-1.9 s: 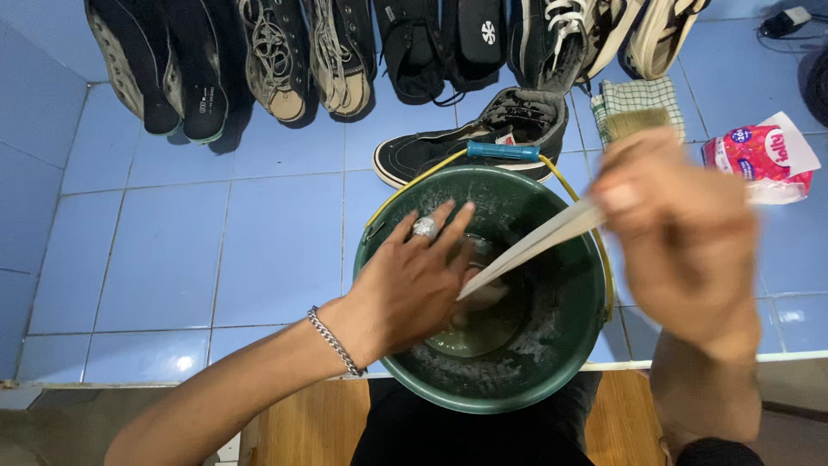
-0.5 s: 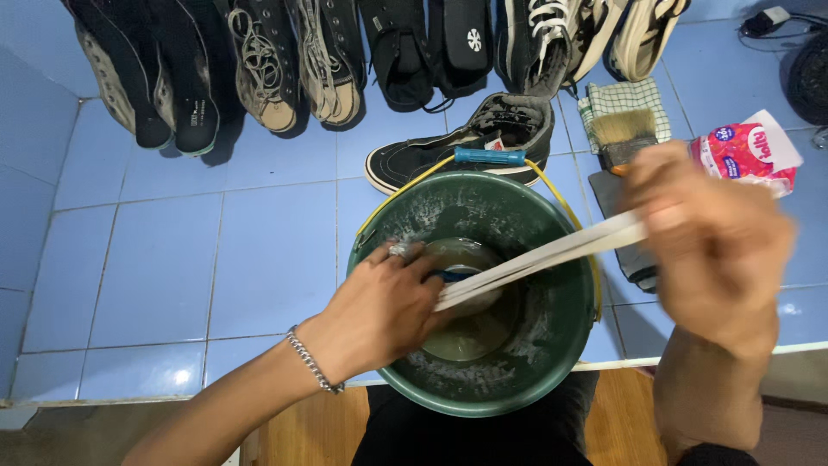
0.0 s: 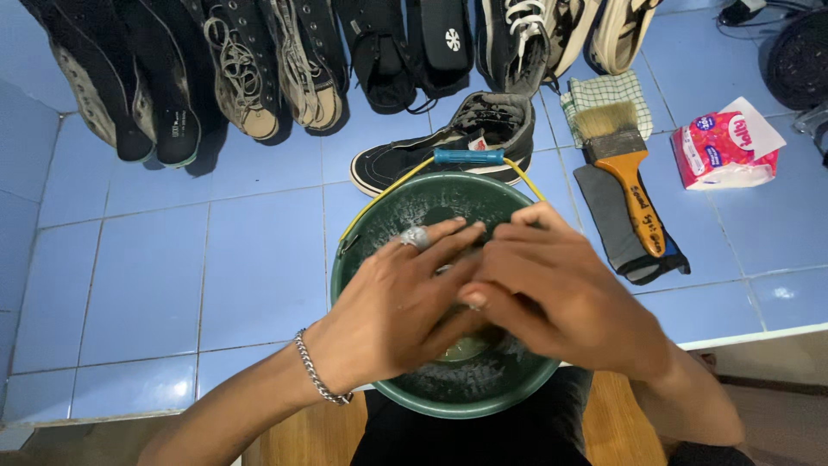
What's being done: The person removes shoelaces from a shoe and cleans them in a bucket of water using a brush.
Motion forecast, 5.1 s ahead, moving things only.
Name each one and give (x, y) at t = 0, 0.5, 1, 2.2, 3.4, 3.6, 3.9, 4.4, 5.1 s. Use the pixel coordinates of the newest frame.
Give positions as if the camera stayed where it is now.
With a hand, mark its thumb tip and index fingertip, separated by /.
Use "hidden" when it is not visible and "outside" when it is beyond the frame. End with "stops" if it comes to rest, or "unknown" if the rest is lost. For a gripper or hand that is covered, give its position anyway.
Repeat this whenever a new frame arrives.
white shoelace: (521, 255) (520, 253) (561, 233) (498, 246) (462, 267) (512, 249) (602, 222) (583, 229) (559, 239)
left hand: (490, 317)/(491, 259) (448, 302)/(433, 299) (419, 300)/(400, 310) (468, 337)/(457, 231) (477, 295)/(488, 238) (479, 308)/(462, 295) (427, 309)/(399, 340) (473, 362)/(482, 229) (433, 309)/(414, 306)
right hand: (469, 293)/(506, 308) (606, 216)/(597, 254) (719, 171)/(679, 202) (521, 241)/(526, 246) (456, 290)/(453, 267) (571, 208)/(558, 231) (765, 145)/(713, 156) (455, 283)/(481, 287) (703, 175)/(650, 194)

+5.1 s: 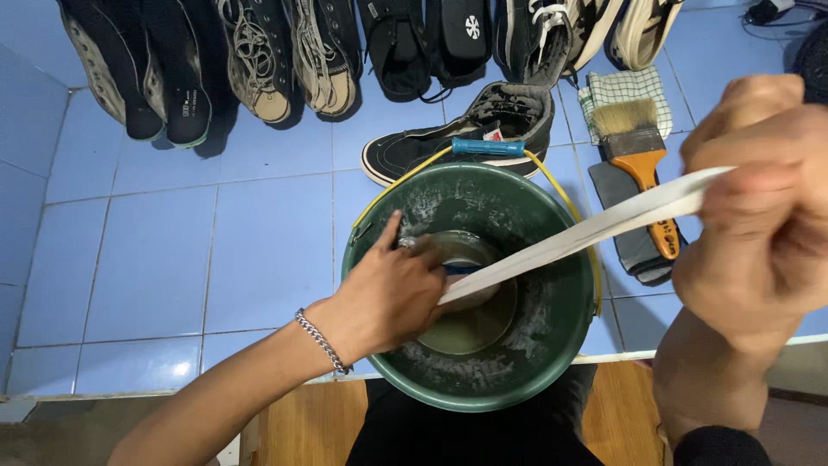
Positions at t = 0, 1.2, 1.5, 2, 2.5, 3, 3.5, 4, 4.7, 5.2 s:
white shoelace: (582, 234) (520, 262) (597, 220) (570, 241) (545, 262) (513, 283) (477, 308) (637, 214) (483, 289) (634, 210)
left hand: (444, 300)/(425, 297) (462, 312)/(446, 291) (462, 308)/(430, 290) (480, 308)/(486, 294) (461, 292)/(447, 291) (462, 366)/(506, 243) (486, 324)/(497, 311) (449, 304)/(436, 298) (485, 316)/(506, 282) (452, 302)/(423, 314)
right hand: (757, 171)/(688, 190) (591, 228)/(582, 243) (798, 149)/(723, 173) (466, 327)/(502, 315) (656, 229)/(652, 260) (504, 295)/(527, 277) (485, 328)/(501, 309) outside/(799, 150) (504, 304)/(527, 278) outside/(790, 151)

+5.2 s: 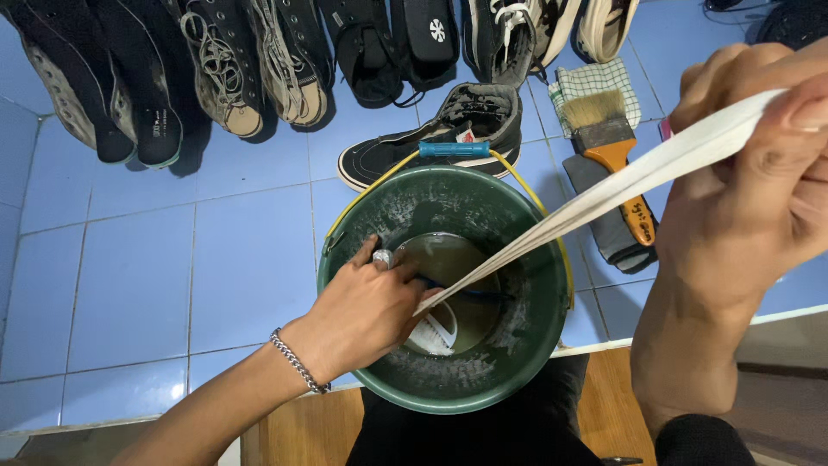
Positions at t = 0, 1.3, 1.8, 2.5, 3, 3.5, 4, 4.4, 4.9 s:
white shoelace: (595, 202) (501, 241) (599, 173) (469, 276) (617, 182) (599, 186) (585, 189) (521, 239) (478, 273)
left hand: (432, 305)/(405, 318) (432, 300)/(412, 300) (412, 323)/(435, 234) (464, 311)/(446, 293) (433, 334)/(415, 282) (471, 312)/(455, 298) (424, 294)/(405, 295) (453, 342)/(454, 228) (472, 317)/(483, 274)
right hand: (800, 101)/(731, 135) (609, 176)/(577, 211) (762, 101)/(704, 136) (501, 263)/(525, 245) outside/(750, 116) (435, 312)/(455, 300) (747, 114)/(710, 129) (543, 223)/(532, 227) (504, 247)/(512, 248)

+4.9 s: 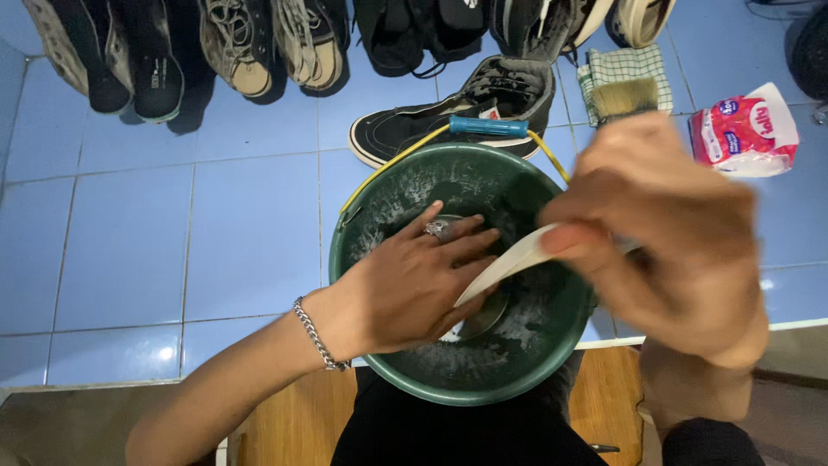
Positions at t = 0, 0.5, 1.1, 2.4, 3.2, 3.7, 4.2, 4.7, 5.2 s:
white shoelace: (505, 264) (618, 201) (489, 210) (461, 288) (607, 143) (471, 277) (524, 219) (517, 228) (496, 251)
left hand: (488, 308)/(501, 264) (449, 308)/(466, 230) (499, 261)/(510, 282) (481, 311)/(491, 245) (459, 289)/(399, 300) (483, 301)/(494, 237) (462, 290)/(428, 287) (471, 332)/(461, 213) (471, 305)/(483, 261)
right hand: (553, 240)/(555, 241) outside/(801, 194) (540, 260)/(506, 159) (457, 310)/(465, 297) (755, 81)/(673, 115) (462, 304)/(485, 300) (612, 154)/(602, 181) (550, 226)/(544, 244) (538, 230)/(542, 244)

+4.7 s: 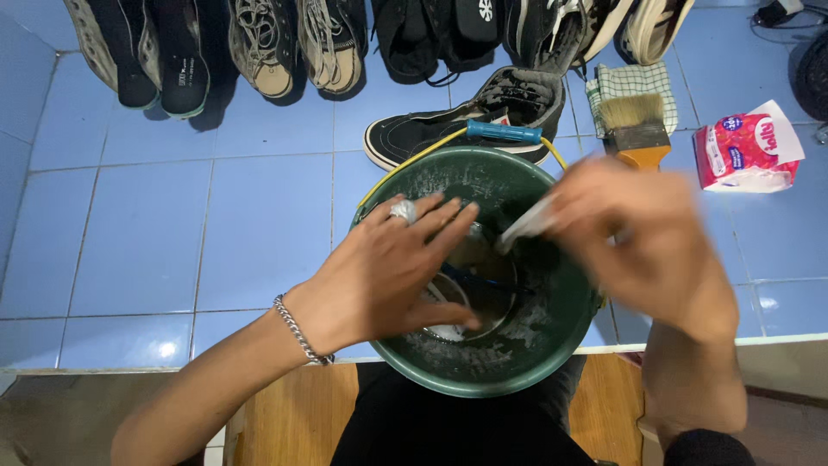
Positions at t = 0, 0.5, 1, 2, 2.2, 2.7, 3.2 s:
white shoelace: (528, 224) (506, 249) (528, 219) (568, 215) (503, 261) (539, 240) (489, 252)
left hand: (478, 328)/(473, 213) (479, 302)/(491, 260) (480, 326)/(476, 214) (477, 322)/(449, 275) (508, 333)/(509, 221) (470, 305)/(451, 295) (493, 330)/(493, 217)
right hand: (560, 222)/(554, 241) (548, 227)/(552, 241) (572, 209)/(562, 223) (656, 180)/(645, 203) (510, 283)/(527, 278) (615, 199)/(609, 216) (503, 277)/(517, 279)

